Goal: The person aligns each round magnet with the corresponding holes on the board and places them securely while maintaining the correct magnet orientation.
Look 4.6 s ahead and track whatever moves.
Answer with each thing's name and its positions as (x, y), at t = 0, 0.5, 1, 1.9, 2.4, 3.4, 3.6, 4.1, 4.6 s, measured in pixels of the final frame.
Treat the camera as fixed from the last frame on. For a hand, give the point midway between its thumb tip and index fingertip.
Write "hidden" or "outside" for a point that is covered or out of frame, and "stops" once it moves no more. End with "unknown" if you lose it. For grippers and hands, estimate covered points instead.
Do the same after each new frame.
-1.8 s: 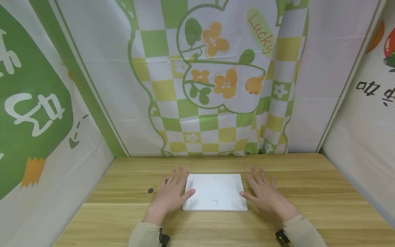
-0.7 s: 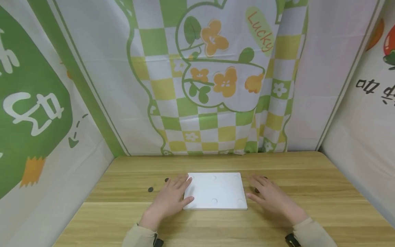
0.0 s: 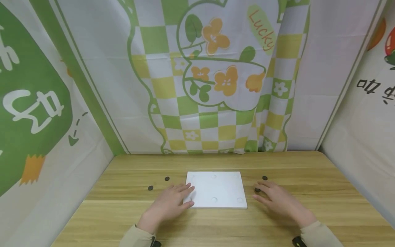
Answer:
right hand: (247, 189) (250, 189) (254, 189) (262, 192) (268, 193) (272, 194) stops

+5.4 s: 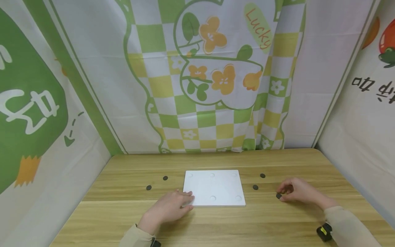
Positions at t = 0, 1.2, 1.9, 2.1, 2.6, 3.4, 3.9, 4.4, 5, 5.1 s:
round black magnet: (278, 196) (278, 195) (278, 195) (278, 195) (278, 195) (278, 194) (278, 194) (274, 192) (269, 192) (269, 192)
right hand: (271, 194) (271, 194) (271, 194) (271, 194) (271, 194) (271, 193) (271, 193) (268, 191) (263, 191) (263, 191)

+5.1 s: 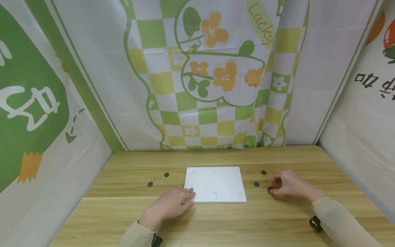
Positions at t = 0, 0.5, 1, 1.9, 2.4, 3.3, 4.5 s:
round black magnet: (270, 189) (266, 188) (262, 189) (253, 189) (250, 190) (244, 190) (239, 193)
right hand: (264, 188) (260, 188) (255, 188) (247, 189) (244, 190) (238, 189) (234, 191)

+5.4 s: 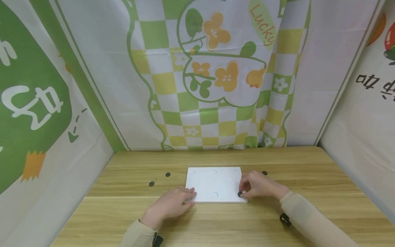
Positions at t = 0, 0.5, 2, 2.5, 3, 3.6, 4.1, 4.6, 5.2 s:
right hand: (235, 191) (234, 191) (246, 188) (249, 186) (250, 183) stops

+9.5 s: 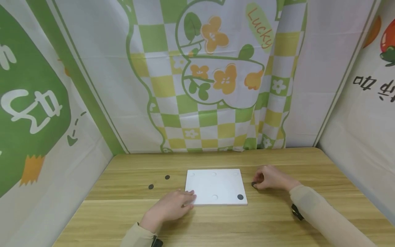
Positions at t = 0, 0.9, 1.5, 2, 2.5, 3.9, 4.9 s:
round black magnet: (253, 183) (249, 181) (247, 179) (245, 177) (243, 176) (237, 173) (235, 173)
right hand: (248, 183) (243, 180) (242, 178) (239, 177) (237, 175) (232, 173) (230, 172)

